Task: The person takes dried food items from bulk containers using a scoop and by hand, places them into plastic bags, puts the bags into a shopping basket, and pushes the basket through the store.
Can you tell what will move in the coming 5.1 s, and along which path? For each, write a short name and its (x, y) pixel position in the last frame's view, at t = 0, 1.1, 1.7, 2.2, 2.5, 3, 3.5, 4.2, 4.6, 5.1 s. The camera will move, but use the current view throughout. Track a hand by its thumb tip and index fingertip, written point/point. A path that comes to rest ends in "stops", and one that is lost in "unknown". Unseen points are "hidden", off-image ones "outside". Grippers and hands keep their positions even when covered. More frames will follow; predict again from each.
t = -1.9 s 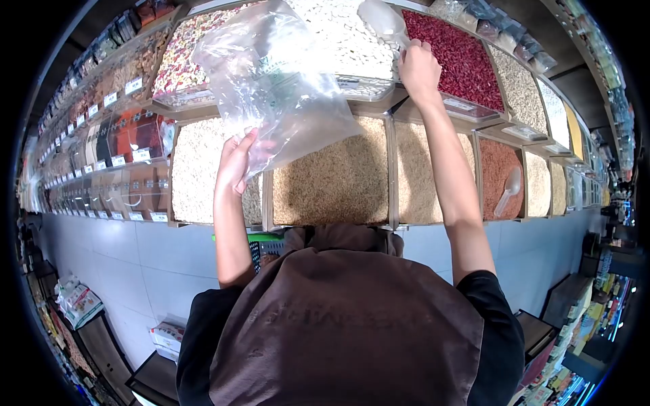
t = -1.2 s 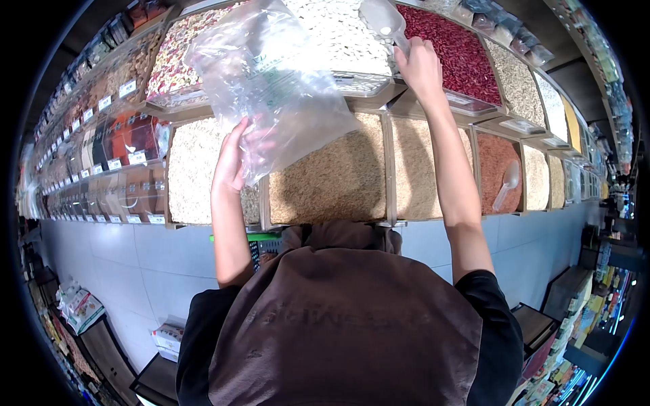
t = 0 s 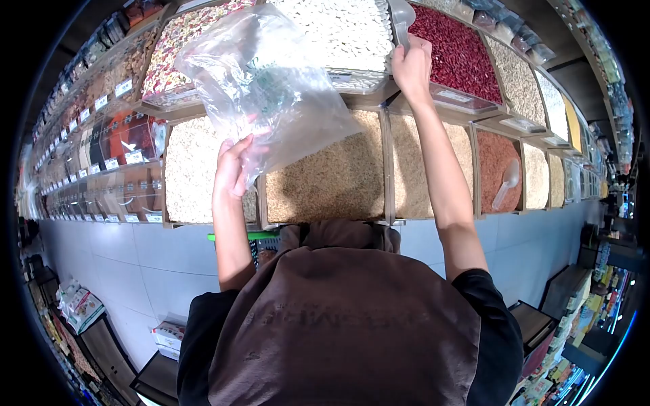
empty clear plastic bag: (264, 91) (273, 95) (352, 189) (393, 262) (403, 296) (333, 313) (311, 335) (293, 328) (291, 315) (274, 281)
clear plastic scoop: (402, 20) (365, 19) (365, 19) hidden hidden hidden hidden hidden hidden hidden
black shopping basket with green handle: (260, 250) (260, 250) (260, 250) (260, 250) (260, 250) (260, 250) (260, 250) (262, 256) (266, 256) (275, 270)
left hand: (253, 135)/(255, 116) (257, 135)/(246, 112) (318, 247)/(318, 216) (357, 285)/(362, 275) (368, 315)/(373, 315) (334, 337)/(351, 324) (306, 335)/(314, 325) (298, 338)/(282, 342) (302, 324)/(300, 319) (305, 293)/(294, 288)
right hand: (400, 48)/(405, 34) (380, 59)/(392, 42) (386, 185)/(375, 177) (426, 247)/(419, 250) (416, 254)/(412, 258) (367, 301)/(362, 300) (333, 348)/(331, 344) (258, 267)/(246, 253) (220, 246)/(232, 233) (259, 265)/(272, 253)

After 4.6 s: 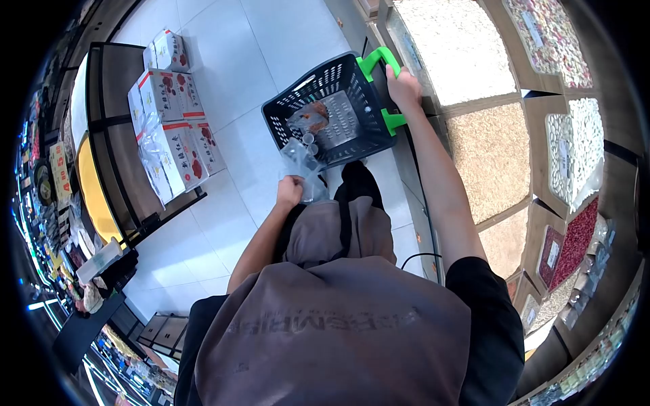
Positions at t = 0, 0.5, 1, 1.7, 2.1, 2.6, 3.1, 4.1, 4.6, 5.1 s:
empty clear plastic bag: (304, 167) (362, 136) (325, 226) (260, 254) (249, 250) (284, 234) (311, 259) (370, 310) (392, 335) (405, 352)
black shopping basket with green handle: (329, 112) (316, 127) (307, 158) (319, 184) (323, 211) (328, 231) (340, 242) (373, 282) (383, 305) (396, 325)
left hand: (300, 185)/(303, 179) (363, 179)/(355, 162) (303, 260)/(307, 245) (252, 268)/(254, 261) (231, 243)/(235, 241) (277, 224)/(282, 226) (302, 247)/(308, 248) (371, 306)/(372, 303) (396, 333)/(396, 329) (409, 352)/(410, 349)
right hand: (389, 66)/(401, 76) (386, 118)/(396, 127) (334, 230)/(334, 235) (276, 279)/(276, 282) (238, 285)/(249, 289) (256, 242)/(257, 242) (281, 262)/(280, 263) (348, 316)/(345, 314) (375, 336)/(371, 335) (391, 357)/(388, 355)

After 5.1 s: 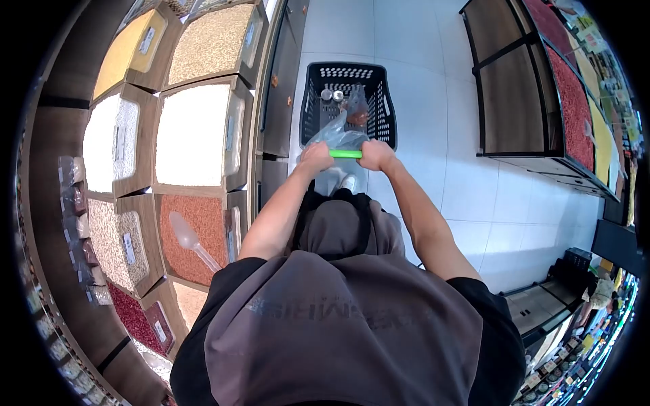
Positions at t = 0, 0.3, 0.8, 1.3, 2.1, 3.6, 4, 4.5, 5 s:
empty clear plastic bag: (335, 136) (337, 96) (334, 11) outside stops
black shopping basket with green handle: (348, 106) (348, 80) (343, 37) (344, 23) (347, 4) outside outside outside outside
left hand: (325, 158)/(322, 155) (328, 116)/(326, 115) (322, 19)/(319, 17) outside outside/(336, 1) outside outside outside outside
right hand: (361, 161)/(367, 159) (361, 116)/(369, 117) (355, 46)/(359, 48) (352, 23)/(358, 25) outside/(360, 3) outside outside outside outside

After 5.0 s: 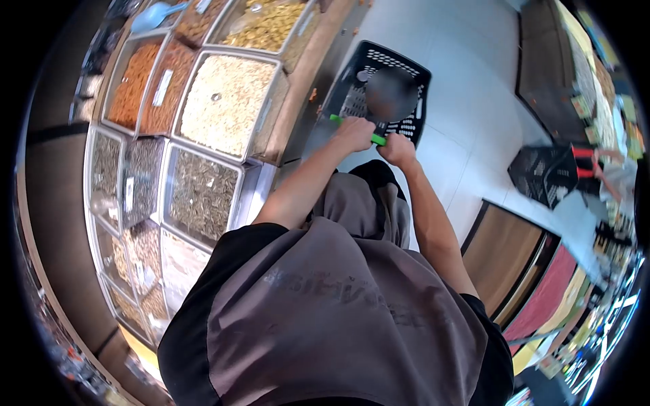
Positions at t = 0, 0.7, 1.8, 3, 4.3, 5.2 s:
black shopping basket with green handle: (378, 93) (384, 66) (329, 54) stops
clear plastic bag for orange dried strips: (370, 131) (370, 131) (370, 131) (372, 132) (213, 186) (177, 213)
left hand: (366, 143)/(365, 136) (378, 105)/(363, 103) (324, 95)/(321, 100) (369, 107)/(366, 110) (183, 200)/(176, 200) (130, 174)/(118, 184)
right hand: (381, 148)/(389, 147) (343, 86)/(345, 90) (345, 67)/(344, 77) (383, 126)/(384, 130) (179, 168)/(179, 148) (123, 91)/(120, 78)

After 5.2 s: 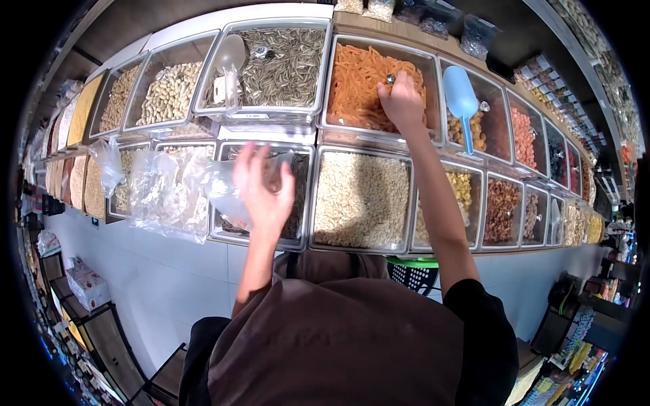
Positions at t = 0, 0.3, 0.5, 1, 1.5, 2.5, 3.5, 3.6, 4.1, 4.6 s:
clear plastic bag for orange dried strips: (242, 186) (248, 190) (248, 190) (248, 190) (248, 190) (251, 177) (383, 220) (389, 191) (382, 103) (379, 96)
clear bin lid with metal knob: (383, 85) (387, 83) (401, 68) (480, 185) (472, 223) (466, 210) (471, 222) stops
left hand: (283, 166)/(267, 147) (323, 118)/(324, 139) (317, 113)/(325, 138) (423, 239)/(424, 230) (396, 252)/(396, 235) (243, 203)/(242, 189) (344, 262)/(356, 231) (349, 214)/(363, 190) (337, 128)/(321, 105) (332, 95)/(329, 88)
right hand: (380, 86)/(396, 78) (386, 76)/(394, 72) (400, 63)/(411, 61) (484, 194)/(488, 194) (476, 221)/(481, 221) (459, 189)/(467, 186) (378, 207)/(367, 207) (391, 175)/(375, 171) (437, 132)/(432, 126) (426, 101)/(431, 90)

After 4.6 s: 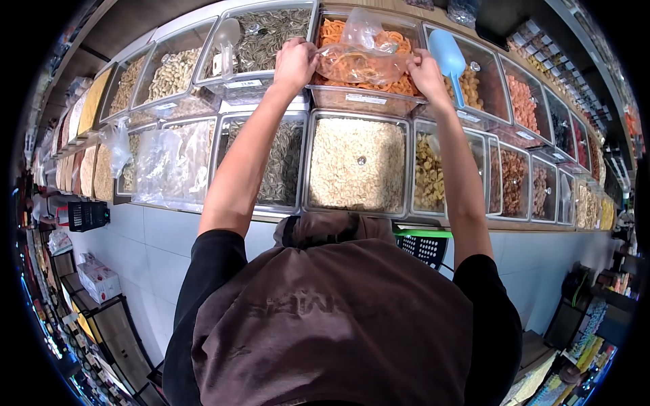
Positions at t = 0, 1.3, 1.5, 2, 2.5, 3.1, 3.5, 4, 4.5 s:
clear plastic bag for orange dried strips: (363, 57) (366, 14) (411, 29) (271, 134) (268, 157) (262, 156) stops
clear bin lid with metal knob: (463, 172) (463, 172) (463, 172) (463, 172) (471, 171) (495, 181) (467, 115) (369, 48) (367, 46)
right hand: (409, 59)/(415, 50) outside (476, 30)/(475, 21) (363, 139)/(359, 111) (474, 165)/(482, 163) (502, 180)/(503, 181) (482, 117)/(487, 118) (376, 36)/(382, 38) (365, 38)/(373, 42)

